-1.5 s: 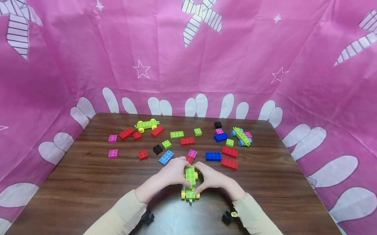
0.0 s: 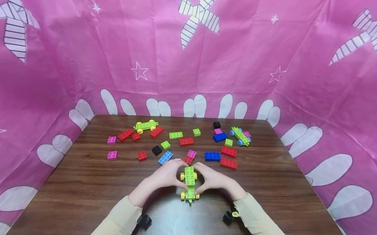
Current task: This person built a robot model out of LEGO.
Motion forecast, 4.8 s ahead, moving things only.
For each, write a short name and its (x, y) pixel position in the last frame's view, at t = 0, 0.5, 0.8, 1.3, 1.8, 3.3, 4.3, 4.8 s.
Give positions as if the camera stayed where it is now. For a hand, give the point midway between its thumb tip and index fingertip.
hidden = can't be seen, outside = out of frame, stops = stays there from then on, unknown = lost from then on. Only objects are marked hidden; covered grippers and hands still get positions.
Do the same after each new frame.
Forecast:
right hand: (194, 185) (201, 167) (196, 161) (192, 161) (190, 163) (189, 160) (191, 167) (190, 171)

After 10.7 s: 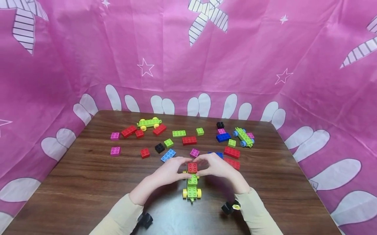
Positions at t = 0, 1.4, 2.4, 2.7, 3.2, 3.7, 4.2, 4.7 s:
green wheeled base with green brick on top: (193, 184) (181, 184) (150, 180) (148, 178) stops
small red square brick: (193, 168) (182, 167) (152, 163) (150, 161) stops
left hand: (196, 170) (185, 171) (154, 168) (151, 165) (151, 164) (151, 162) (152, 165) (152, 166)
right hand: (197, 171) (186, 171) (156, 168) (154, 165) (154, 164) (161, 153) (161, 137) (157, 127)

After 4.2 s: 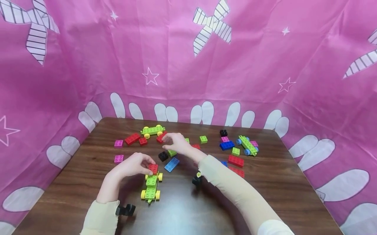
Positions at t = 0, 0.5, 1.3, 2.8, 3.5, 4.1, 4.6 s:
green base with yellow wheels: (153, 131) (153, 131) (152, 130) (153, 123) (167, 124) (181, 146) (189, 162)
left hand: (156, 172) (156, 174) (156, 174) (156, 173) (156, 172) (157, 171) (170, 167)
right hand: (165, 145) (161, 134) (155, 131) (155, 124) (168, 125) (184, 147) (191, 164)

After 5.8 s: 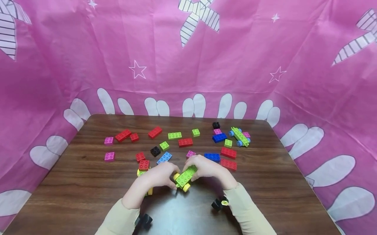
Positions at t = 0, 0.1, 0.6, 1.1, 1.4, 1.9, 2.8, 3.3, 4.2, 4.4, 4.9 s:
green base with yellow wheels: (187, 176) (187, 178) (188, 182) (187, 184) (187, 185) (188, 184) (188, 183) (189, 183) stops
left hand: (182, 184) (182, 186) (183, 191) (181, 192) (180, 193) (182, 192) (189, 183) (191, 185) stops
right hand: (190, 179) (190, 180) (191, 185) (190, 187) (190, 185) (191, 178) (198, 179) (198, 178) (200, 169) (200, 161) (195, 156)

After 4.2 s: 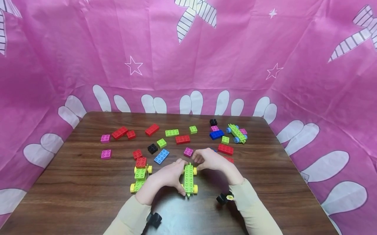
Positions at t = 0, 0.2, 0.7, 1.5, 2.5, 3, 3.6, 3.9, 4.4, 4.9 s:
small pink square brick: (188, 152) (188, 152) (188, 152) (188, 152) (193, 159) (191, 167) (190, 171) stops
right hand: (197, 166) (198, 158) (192, 153) (190, 154) (194, 161) (192, 170) (191, 173) stops

